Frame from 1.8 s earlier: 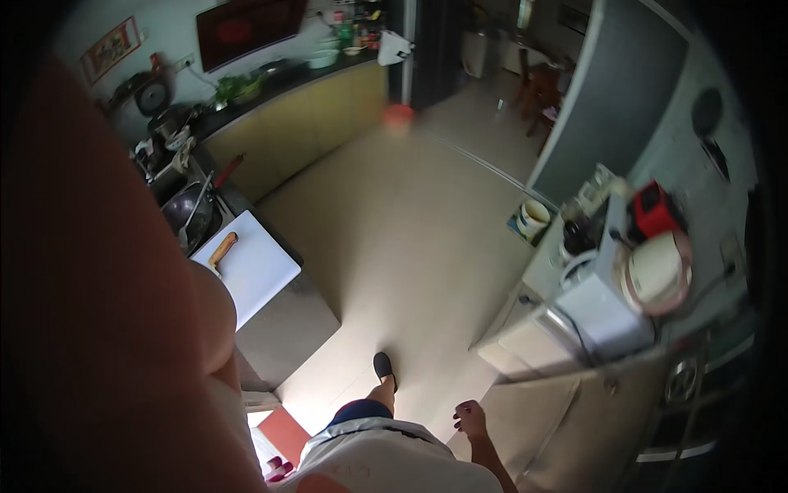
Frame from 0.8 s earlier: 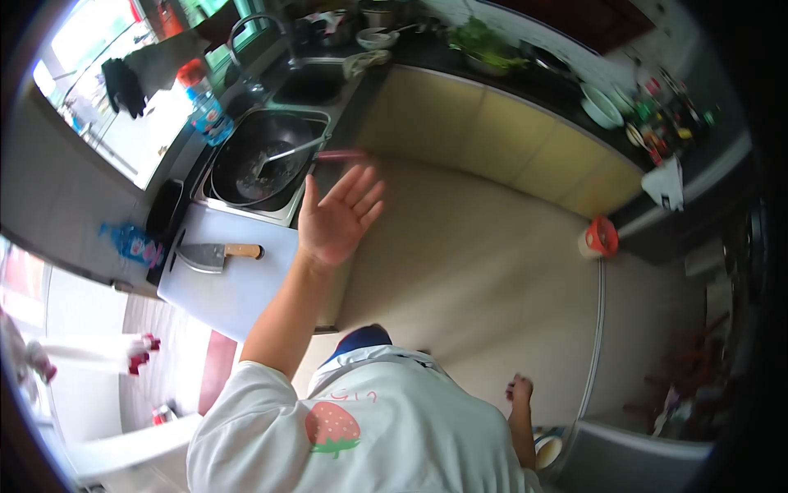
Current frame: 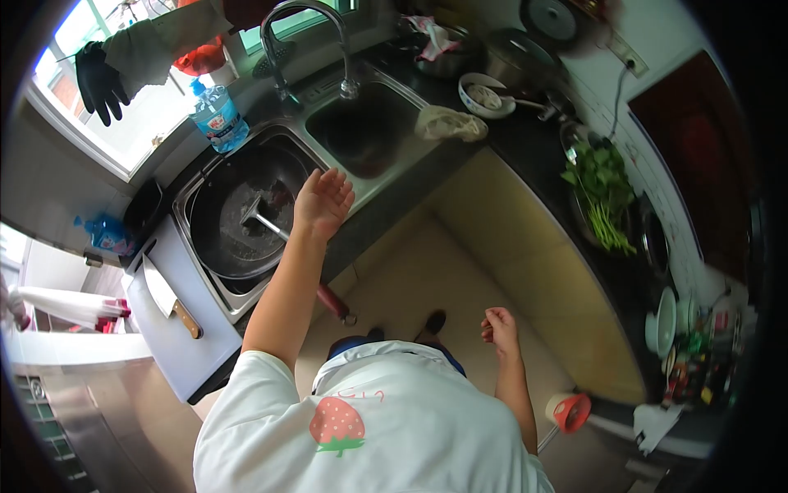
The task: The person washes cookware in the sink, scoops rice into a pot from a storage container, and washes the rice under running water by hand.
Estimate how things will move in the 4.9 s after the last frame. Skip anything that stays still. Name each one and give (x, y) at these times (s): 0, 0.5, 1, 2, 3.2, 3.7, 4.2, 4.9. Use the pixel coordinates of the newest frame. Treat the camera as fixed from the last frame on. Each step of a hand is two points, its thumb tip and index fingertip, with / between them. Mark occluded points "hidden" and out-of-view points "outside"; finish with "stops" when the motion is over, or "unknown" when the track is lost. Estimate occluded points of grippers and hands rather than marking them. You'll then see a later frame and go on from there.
beige dishcloth: (449, 124) (449, 124) (449, 124) (449, 124) (449, 124) (449, 124) (449, 124) (436, 117)
chrome faucet lever: (281, 116) (291, 100) (293, 111) stops
white rice paddle: hidden (357, 156) (357, 156) hidden hidden hidden (360, 115) (401, 98)
left hand: (316, 172)/(331, 171) (297, 108)/(281, 107) (318, 108)/(314, 108) (349, 107)/(355, 106) (343, 118)/(350, 115) (360, 136)/(354, 126) (363, 159)/(354, 169) (353, 146)/(347, 147)
right hand: (489, 309)/(487, 312) (423, 135)/(421, 141) (367, 106)/(362, 111) (342, 116)/(341, 115) (338, 116)/(340, 109) (347, 125)/(345, 126) (375, 123)/(373, 123) (433, 106)/(419, 96)

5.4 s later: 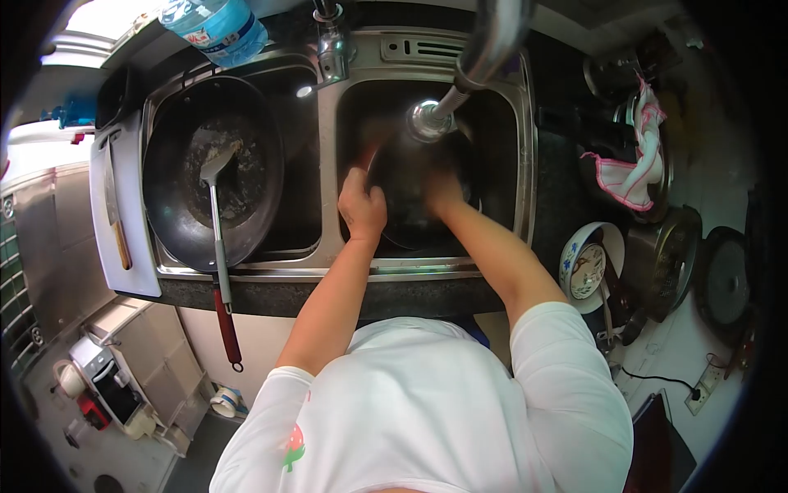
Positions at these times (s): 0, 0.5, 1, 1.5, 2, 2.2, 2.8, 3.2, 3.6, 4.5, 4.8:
orange rice cooker inner pot: (416, 185) (415, 182) (423, 179) (423, 174) (420, 168) (426, 174) (423, 171) (428, 171) (429, 176) (434, 174) (435, 169)
beige dishcloth: (438, 176) (414, 153) (391, 188) (459, 157) (390, 182) (434, 207) (390, 153) (383, 176) (477, 140) (447, 147) (418, 209)
left hand: (370, 188)/(366, 184) (376, 190)/(372, 186) (379, 169)/(368, 172) (389, 137)/(384, 122) (374, 179)/(364, 159) (377, 148)/(381, 126) (385, 213)/(359, 178) (387, 210)/(360, 172) (384, 207)/(363, 172) (377, 204)/(361, 168) (380, 195)/(359, 168)
right hand: (426, 192)/(424, 175) (408, 144)/(409, 138) (381, 186)/(381, 178) (454, 190)/(450, 182) (382, 198)/(380, 186) (438, 214)/(435, 203) (386, 152)/(399, 133) (380, 186)/(379, 167) (434, 171)/(435, 162) (440, 158)/(440, 156) (418, 230)/(417, 213)

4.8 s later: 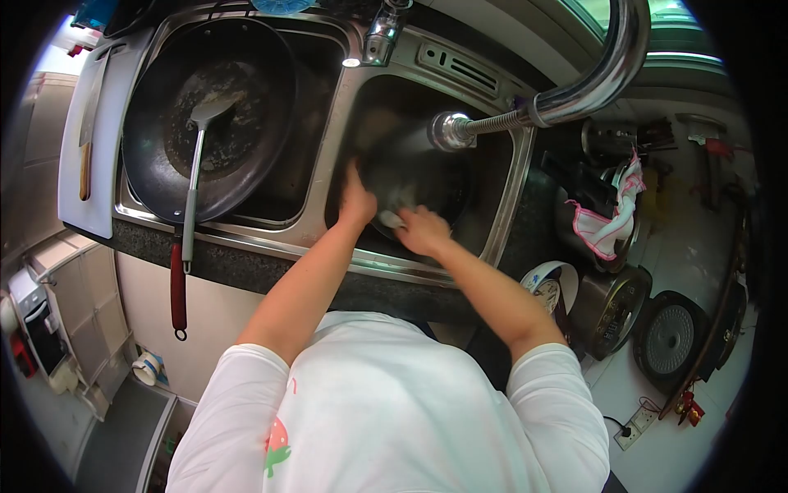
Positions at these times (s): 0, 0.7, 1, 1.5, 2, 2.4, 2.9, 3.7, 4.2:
beige dishcloth: (398, 211) (413, 213) (389, 170) (395, 202) (432, 170) (414, 176) (386, 186) (442, 196) (428, 219)
left hand: (367, 188)/(354, 156) (376, 180)/(357, 159) (375, 192)/(357, 159) (371, 192)/(356, 159) (369, 193)/(357, 160) (367, 192)/(355, 159) (393, 212)/(366, 167) (391, 199)/(371, 165) (386, 172)/(373, 170)
right hand: (397, 230)/(398, 214) (407, 210)/(411, 195) (376, 175)/(376, 163) (394, 207)/(392, 198) (419, 177)/(422, 166) (387, 149)/(386, 143) (385, 182)/(380, 182) (438, 208)/(441, 198) (439, 234)/(437, 220)

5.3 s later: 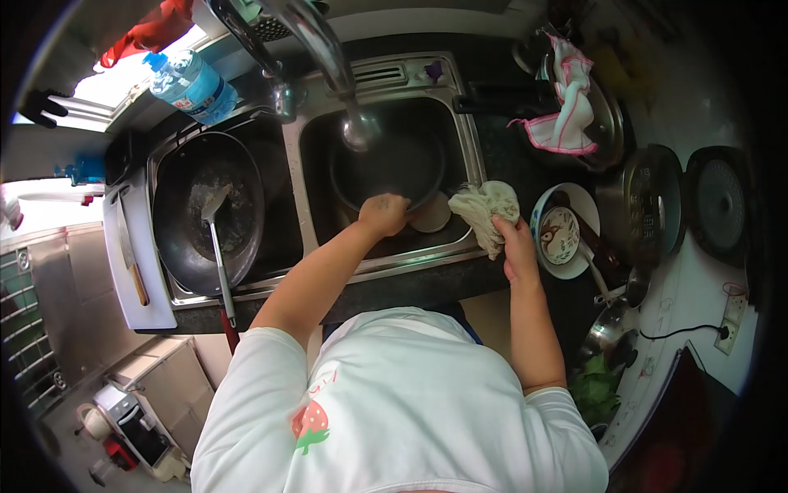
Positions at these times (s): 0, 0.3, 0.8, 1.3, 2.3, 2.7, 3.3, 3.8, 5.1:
orange rice cooker inner pot: (387, 163) (408, 186) (415, 164) (378, 196) (378, 195) (370, 182) (359, 186) (380, 208) (387, 156)
beige dishcloth: (485, 210) (495, 200) (406, 216) (427, 131) (449, 190) (432, 143) (417, 207) (375, 184) hidden
chrome faucet lever: (265, 113) (265, 113) (265, 113) (265, 113) (265, 113) (265, 113) (265, 113) (265, 113) (250, 124)
left hand: (410, 214)/(405, 210) (406, 183)/(407, 179) (393, 190)/(402, 183) (348, 196)/(361, 190) (320, 204)/(343, 189) (310, 183)/(335, 180) (331, 182)/(340, 177) (361, 187)/(366, 185) (355, 170)/(362, 157)
right hand: (495, 215)/(493, 203) (509, 207)/(505, 193) (404, 241)/(406, 210) (427, 120)/(410, 130) (451, 181)/(433, 178) (431, 137)/(416, 145) (413, 212)/(410, 198) (364, 162)/(367, 145) (265, 184)/(257, 145)

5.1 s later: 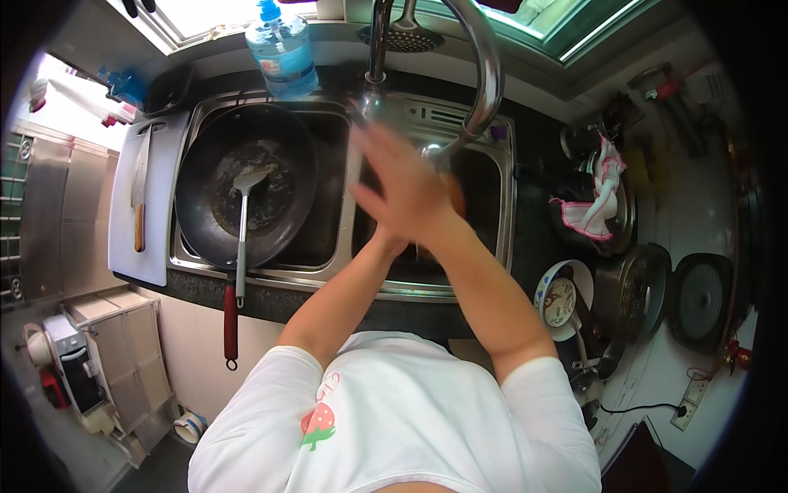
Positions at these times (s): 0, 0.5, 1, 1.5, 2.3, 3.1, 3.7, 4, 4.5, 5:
orange rice cooker inner pot: (449, 195) (420, 198) (439, 216) (425, 211) (429, 207) (437, 221) (453, 211) (449, 227) (461, 218) (474, 232)
chrome gooseneck faucet spout: (486, 55) (486, 59) (487, 73) (488, 80) (494, 87) stops
left hand: (419, 197)/(425, 188) (422, 203)/(421, 181) (430, 221)/(430, 208) (429, 264)/(435, 260) (408, 262)/(408, 261) (367, 146)/(351, 146) (407, 219)/(392, 207) (407, 227)/(404, 221) (442, 184)/(460, 178) (428, 207)/(432, 205)
right hand: (363, 180)/(370, 142) (429, 176)/(448, 157) (447, 169)/(453, 157) (450, 162)/(454, 150) (470, 221)/(485, 210) (466, 256)/(456, 254) (472, 259)/(479, 243) (474, 273)/(508, 248) (479, 270)/(522, 253) (475, 294)/(515, 282)

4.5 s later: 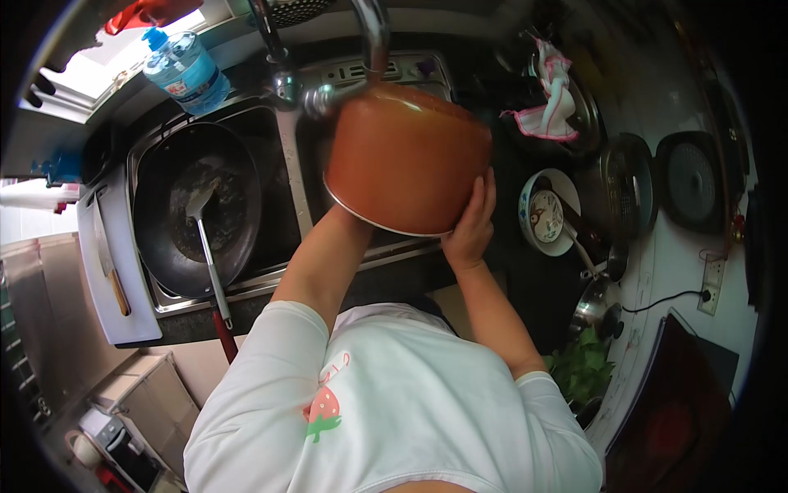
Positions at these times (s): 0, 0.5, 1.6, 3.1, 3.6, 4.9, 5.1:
orange rice cooker inner pot: (406, 160) (425, 170) (383, 163) (580, 214) stops
white cloth with pink trim: (548, 99) (548, 99) (565, 93) (590, 304) stops
pressure cooker lid: (569, 106) (569, 106) (569, 106) (561, 20) (504, 51) (600, 155) (600, 155)
steel pressure cooker pot: (558, 133) (558, 133) (558, 133) (538, 98) (549, 113) (570, 215) (553, 207)
left hand: (381, 134)/(398, 123) (376, 162)/(380, 159) (330, 177)/(320, 164) (509, 120)/(504, 103) (462, 145)/(457, 129) (550, 160)/(564, 148) (584, 272)/(590, 265)
right hand: (447, 208)/(484, 175) (452, 234)/(490, 209) (556, 121)/(576, 113) (521, 124)/(514, 129) (543, 191)/(545, 192) (565, 342)/(574, 323) (549, 341)/(561, 318)

